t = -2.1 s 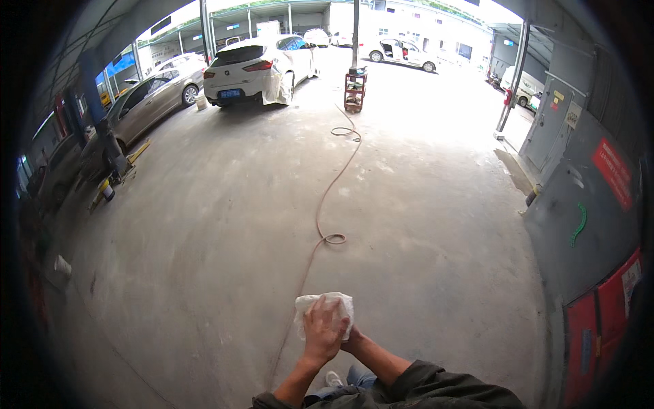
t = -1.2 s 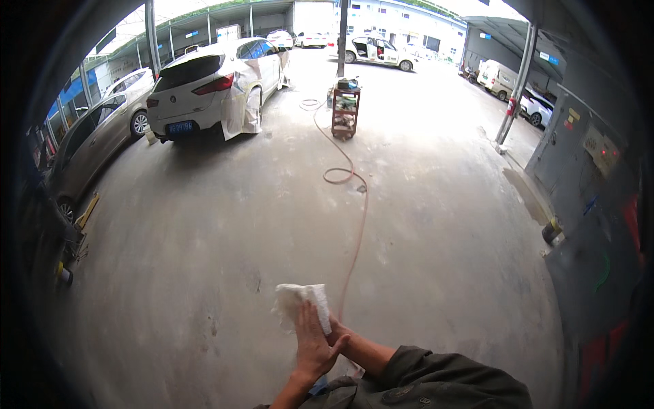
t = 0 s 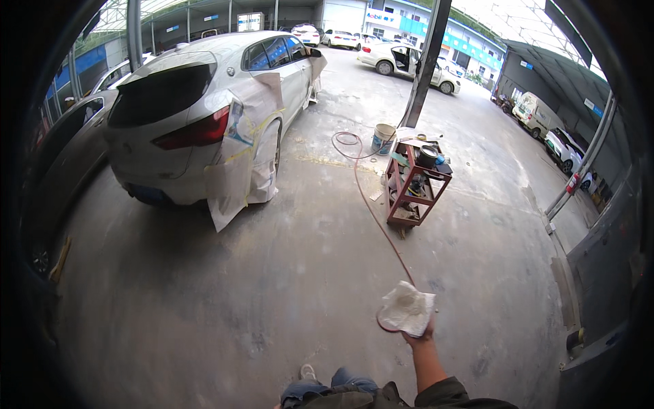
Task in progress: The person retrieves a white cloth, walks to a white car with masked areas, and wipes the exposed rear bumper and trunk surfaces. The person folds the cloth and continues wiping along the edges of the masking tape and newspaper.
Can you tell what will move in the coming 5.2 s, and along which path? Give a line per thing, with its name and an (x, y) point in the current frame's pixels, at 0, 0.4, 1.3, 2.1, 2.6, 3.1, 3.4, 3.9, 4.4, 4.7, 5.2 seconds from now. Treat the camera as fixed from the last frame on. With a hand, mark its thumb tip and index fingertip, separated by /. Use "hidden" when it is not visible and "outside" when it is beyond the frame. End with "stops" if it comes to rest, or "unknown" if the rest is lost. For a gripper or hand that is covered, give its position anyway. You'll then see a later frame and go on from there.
white cloth: (407, 309) (384, 211) (311, 126) (297, 145) (297, 143) (268, 124) (258, 133) (262, 130) (266, 147) (273, 141) (267, 131)
left hand: (292, 366)/(295, 374) (288, 250)/(292, 261) (282, 194)/(287, 203) (270, 123)/(267, 113) (277, 125)/(274, 115) (284, 189)/(276, 191) (288, 202)/(282, 207) (287, 200)/(282, 205) (281, 190)/(277, 193) (280, 195)/(278, 199) (276, 199)/(275, 202)
right hand: (425, 305)/(410, 296) (397, 208)/(386, 201) (316, 122)/(308, 122) (300, 140)/(292, 141) (300, 138)/(292, 138) (271, 131)/(267, 125) (262, 137)/(258, 132) (264, 135)/(260, 129) (268, 147)/(264, 142) (270, 136)/(269, 138) (264, 124)/(264, 125)

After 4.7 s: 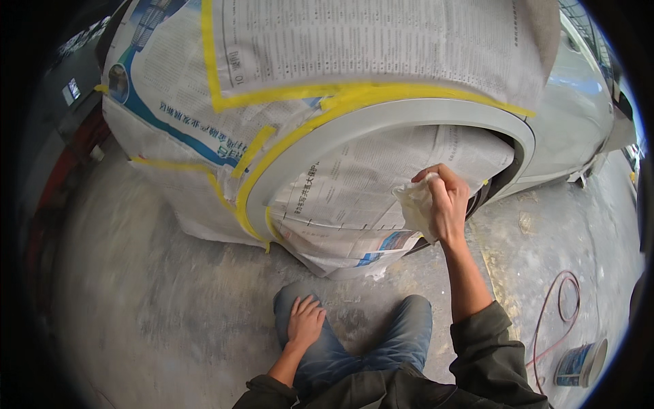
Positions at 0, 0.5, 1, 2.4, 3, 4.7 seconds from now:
white cloth: (418, 207) (416, 148) (415, 148) (416, 161) (498, 149) (281, 198)
right hand: (425, 176)/(418, 178) (419, 108)/(420, 113) (423, 103)/(423, 110) (422, 122)/(422, 126) (512, 141)/(515, 135) (294, 217)/(274, 213)

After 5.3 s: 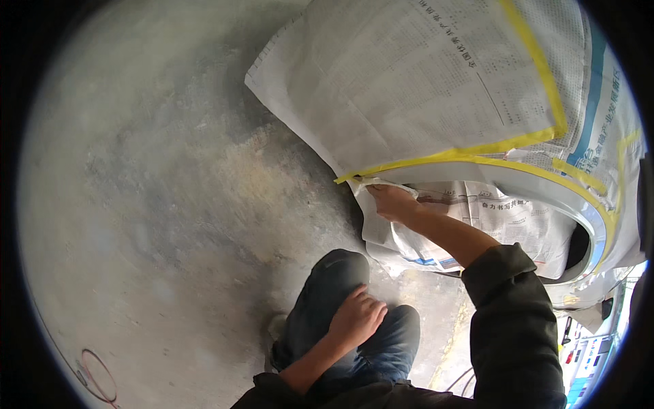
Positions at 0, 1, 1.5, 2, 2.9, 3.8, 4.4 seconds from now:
white cloth: (380, 185) (326, 264) (337, 192) (340, 184) (342, 184) (349, 187) (347, 187)
left hand: (383, 311)/(381, 306) (349, 367)/(356, 356) (302, 308)/(312, 297) (255, 268)/(263, 262) (250, 266)/(253, 259) (241, 265)/(247, 259) (243, 266)/(245, 257)
right hand: (389, 210)/(388, 199) (335, 237)/(331, 239) (363, 183)/(357, 183) (368, 180)/(362, 178) (371, 182)/(364, 180) (379, 185)/(372, 183) (374, 183)/(369, 182)

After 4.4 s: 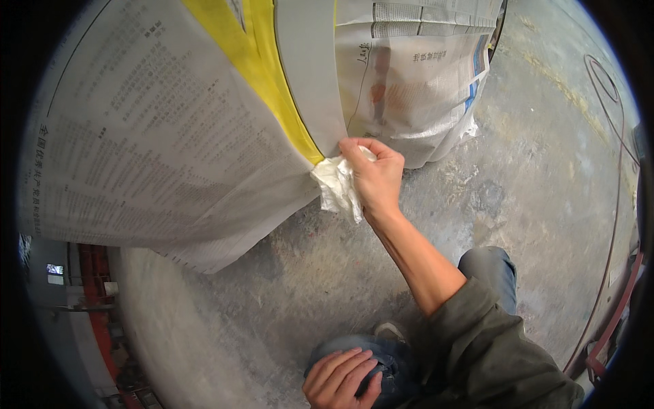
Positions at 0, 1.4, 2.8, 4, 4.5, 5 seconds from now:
white cloth: (338, 184) (326, 172) (292, 153) (331, 203) (329, 199) (340, 211)
right hand: (341, 145)/(341, 149) (327, 113)/(325, 124) (299, 71)/(298, 89) (340, 165)/(340, 168) (341, 159)/(340, 162) (358, 179)/(354, 182)

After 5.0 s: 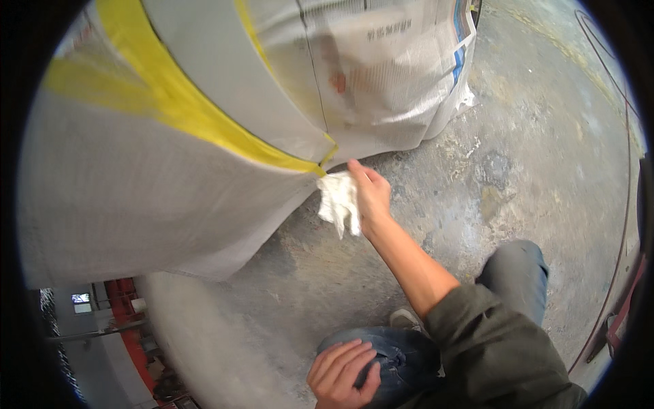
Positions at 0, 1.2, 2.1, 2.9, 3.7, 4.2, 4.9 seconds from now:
white cloth: (338, 202) (309, 160) (314, 168) (316, 168) (310, 169) (311, 177) (319, 179)
left hand: (372, 361)/(368, 349) (310, 295)/(314, 279) (311, 281)/(313, 270) (300, 285)/(307, 275) (302, 286)/(310, 276) (299, 290)/(307, 280) (299, 290)/(307, 280)
right hand: (351, 168)/(348, 171) (281, 173)/(304, 142) (319, 154)/(324, 149) (326, 137)/(327, 135) (313, 145)/(314, 143) (325, 147)/(324, 145) (335, 157)/(338, 155)

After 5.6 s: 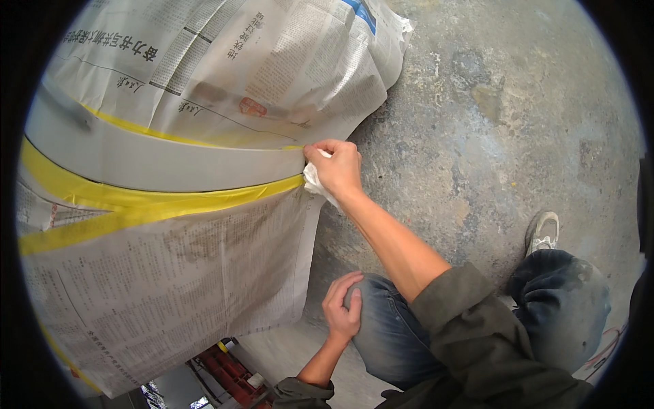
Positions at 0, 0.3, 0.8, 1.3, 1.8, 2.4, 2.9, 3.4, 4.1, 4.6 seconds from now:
white cloth: (316, 179) (315, 181) (317, 178) (315, 184) (317, 178) (315, 189) (316, 188) (313, 199) (309, 202) (309, 206)
right hand: (306, 150)/(311, 152) (305, 152)/(311, 153) (306, 152)/(311, 153) (305, 152)/(310, 153) (306, 153)/(310, 154) (302, 162)/(308, 162) (304, 160)/(310, 161) (299, 170)/(306, 171) (294, 173)/(299, 173) (294, 178)/(297, 180)

